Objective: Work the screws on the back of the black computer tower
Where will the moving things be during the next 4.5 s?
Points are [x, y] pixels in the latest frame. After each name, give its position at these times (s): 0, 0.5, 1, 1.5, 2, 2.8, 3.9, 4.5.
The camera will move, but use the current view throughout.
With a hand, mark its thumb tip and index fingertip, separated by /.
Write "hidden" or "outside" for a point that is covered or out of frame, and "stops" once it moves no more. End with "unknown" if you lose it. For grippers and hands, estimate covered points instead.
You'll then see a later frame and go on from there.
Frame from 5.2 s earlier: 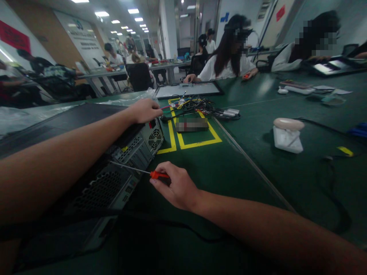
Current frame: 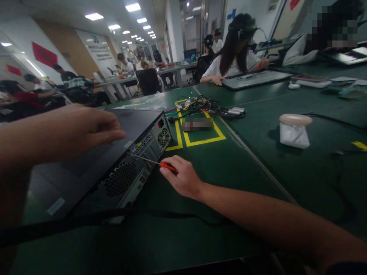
left hand: [121, 136]/[108, 143] [179, 110]/[176, 111] [174, 122]/[172, 118] [169, 113]/[169, 114] [171, 113]/[168, 112] [170, 117]/[169, 114] [172, 116]/[168, 117] [177, 120]/[169, 120]

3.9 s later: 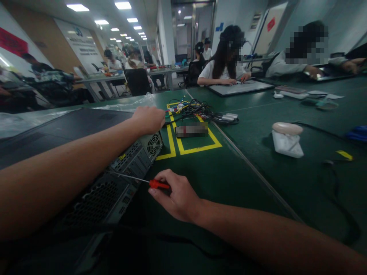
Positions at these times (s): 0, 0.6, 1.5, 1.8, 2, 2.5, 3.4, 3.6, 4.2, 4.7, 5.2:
left hand: [164, 120]/[159, 120] [169, 124]/[160, 124] [160, 126]/[158, 125] [159, 127]/[158, 125] [159, 128]/[158, 125] [165, 127]/[161, 124] [164, 120]/[161, 121] [163, 120]/[161, 121] [162, 122]/[162, 125] stops

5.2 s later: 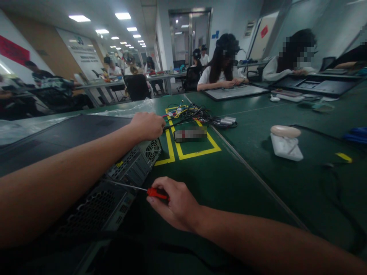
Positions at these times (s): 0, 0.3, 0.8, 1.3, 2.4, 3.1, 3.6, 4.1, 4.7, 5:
left hand: [159, 127]/[159, 130] [158, 127]/[159, 130] [159, 126]/[159, 130] [160, 127]/[160, 130] [164, 124]/[164, 126] [167, 121]/[164, 121] [166, 121]/[168, 113] [174, 120]/[164, 127] [165, 122]/[158, 126] [167, 122]/[158, 125]

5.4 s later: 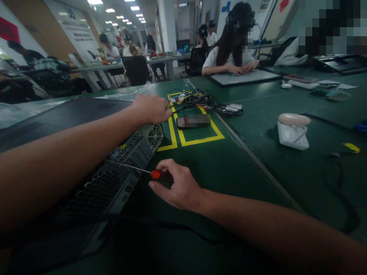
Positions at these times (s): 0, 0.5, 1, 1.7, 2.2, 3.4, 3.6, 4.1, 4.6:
left hand: [170, 111]/[165, 111] [170, 114]/[164, 112] [170, 115]/[165, 112] [169, 117]/[165, 112] stops

